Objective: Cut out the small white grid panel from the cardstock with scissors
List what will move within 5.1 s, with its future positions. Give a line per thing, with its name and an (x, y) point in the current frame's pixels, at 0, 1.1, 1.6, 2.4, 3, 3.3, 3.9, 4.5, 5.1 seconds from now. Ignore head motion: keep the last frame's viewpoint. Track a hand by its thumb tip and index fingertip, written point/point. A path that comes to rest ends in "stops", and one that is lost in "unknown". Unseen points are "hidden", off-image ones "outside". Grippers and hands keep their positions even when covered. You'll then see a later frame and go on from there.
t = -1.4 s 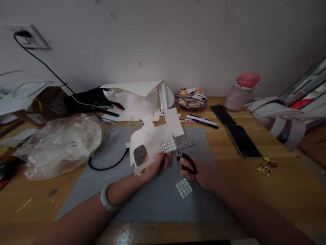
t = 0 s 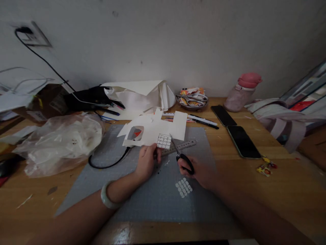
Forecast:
black-handled scissors: (180, 155) (178, 160) (178, 161) (179, 161) (179, 161) (180, 161) stops
white cardstock sheet with cutouts: (154, 131) (161, 132) (160, 133) (163, 134) (161, 133) (163, 135) (166, 136) (168, 137) (169, 138)
small white grid panel: (164, 141) (158, 143) (156, 143) (159, 145) (157, 144) (160, 145) stops
left hand: (156, 142)/(159, 162) (156, 140)/(156, 142) (163, 146)/(154, 141) (167, 149)/(158, 141) (165, 147)/(156, 136) (167, 148)/(158, 132) (170, 150)/(162, 135) (168, 151)/(164, 137) (167, 150)/(164, 142)

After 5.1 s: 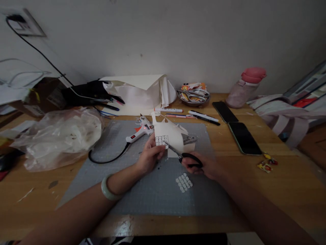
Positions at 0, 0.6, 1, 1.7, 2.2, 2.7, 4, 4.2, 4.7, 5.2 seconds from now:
white cardstock sheet with cutouts: (169, 133) (170, 133) (170, 133) (168, 125) (163, 125) (164, 125) (169, 128) (171, 129) stops
left hand: (167, 146)/(165, 137) (166, 145)/(165, 137) (162, 138)/(160, 137) (167, 141)/(161, 132) (169, 144)/(164, 148) (168, 144)/(164, 148) (165, 145)/(161, 134) (165, 145)/(160, 132) (166, 147)/(162, 132) (165, 143)/(159, 130)
right hand: (182, 161)/(188, 164) (181, 160)/(188, 163) (181, 159)/(189, 162) (177, 156)/(181, 166) (176, 156)/(182, 167) (175, 157)/(182, 166) (179, 155)/(185, 165) (179, 153)/(186, 163) (181, 154)/(187, 162) (182, 155)/(188, 162)

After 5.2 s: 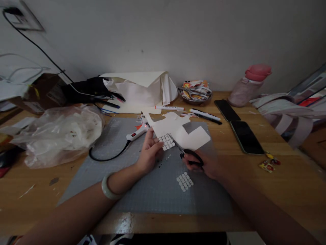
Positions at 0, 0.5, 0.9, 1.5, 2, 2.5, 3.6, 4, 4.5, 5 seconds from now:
black-handled scissors: (184, 152) (185, 153) (185, 155) (185, 154) (180, 157) (180, 156) (180, 157) (182, 158) stops
white cardstock sheet with cutouts: (175, 129) (173, 130) (169, 132) (166, 130) (165, 127) (165, 128) (167, 131) (169, 133) stops
small white grid panel: (167, 142) (165, 143) (164, 145) (164, 144) (168, 144) (167, 144) (168, 146) (169, 150) stops
left hand: (166, 142)/(160, 128) (164, 144)/(162, 129) (162, 145)/(165, 130) (162, 144)/(164, 133) (171, 147)/(162, 152) (169, 145)/(162, 151) (169, 149)/(162, 151) (170, 154)/(162, 152) (167, 155)/(162, 154) (168, 155)/(165, 152)
right hand: (184, 154)/(189, 161) (185, 156)/(188, 162) (185, 156)/(191, 164) (184, 157)/(190, 165) (181, 158)/(182, 170) (179, 159)/(183, 169) (180, 160)/(182, 169) (178, 155)/(183, 165) (178, 157)/(182, 164) (178, 158)/(181, 163)

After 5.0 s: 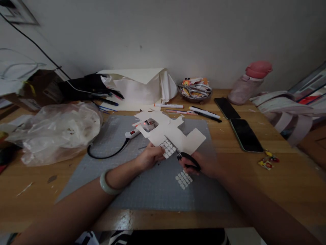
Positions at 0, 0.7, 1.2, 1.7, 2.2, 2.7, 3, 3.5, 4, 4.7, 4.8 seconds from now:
white cardstock sheet with cutouts: (170, 131) (171, 133) (168, 130) (166, 131) (166, 132) (166, 133) (166, 133) (169, 134) (172, 136) (182, 135) (186, 133)
small white grid panel: (168, 148) (166, 151) (169, 147) (168, 148) (169, 152) (168, 152) (168, 152) (168, 156) (165, 156) (164, 150) (164, 145)
left hand: (167, 152)/(164, 150) (163, 153)/(158, 149) (169, 150)/(163, 151) (168, 151)/(165, 148) (168, 155)/(168, 151) (166, 156)/(161, 156) (166, 156)/(164, 155) (164, 160)/(167, 160) (159, 160)/(156, 159) (160, 150)/(166, 146) (163, 145)/(170, 137)
right hand: (177, 156)/(180, 160) (178, 159)/(185, 163) (179, 157)/(182, 167) (179, 158)/(183, 167) (180, 157)/(188, 165) (180, 158)/(185, 168) (179, 157)/(187, 166) (183, 161)/(191, 168) (181, 162)/(189, 166) (186, 154)/(192, 160) (186, 150)/(192, 157)

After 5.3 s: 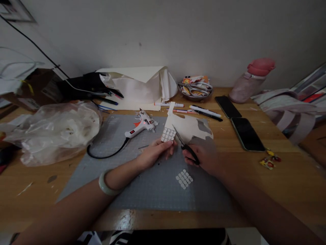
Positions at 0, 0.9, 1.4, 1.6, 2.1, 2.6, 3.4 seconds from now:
black-handled scissors: (184, 146) (183, 153) (184, 152) (184, 152) (184, 152) (184, 151) (186, 155)
white cardstock sheet with cutouts: (186, 127) (193, 134) (191, 134) (190, 134) (190, 133) (190, 133) (191, 135)
small white grid panel: (169, 135) (166, 140) (165, 139) (165, 139) (164, 139) (164, 138) (166, 143)
left hand: (173, 141)/(175, 146) (172, 144)/(163, 157) (169, 144)/(162, 156) (168, 146)/(161, 155) (168, 145)/(161, 154) (168, 145)/(159, 153) (170, 149)/(158, 157)
right hand: (180, 151)/(191, 157) (183, 153)/(183, 166) (182, 151)/(187, 165) (181, 154)/(187, 164) (182, 153)/(191, 162) (183, 153)/(190, 162) (187, 156)/(189, 166)

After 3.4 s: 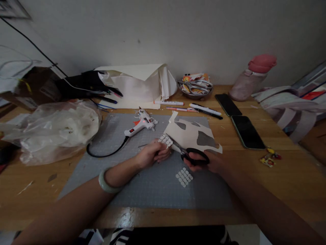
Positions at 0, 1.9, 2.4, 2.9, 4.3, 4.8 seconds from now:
white cardstock sheet with cutouts: (191, 133) (190, 135) (190, 132) (190, 132) (184, 124) (184, 124)
left hand: (169, 147)/(158, 156) (168, 150)/(155, 156) (169, 150)/(156, 156) (167, 148)/(153, 154) (168, 140)/(163, 151) (167, 141)/(162, 153)

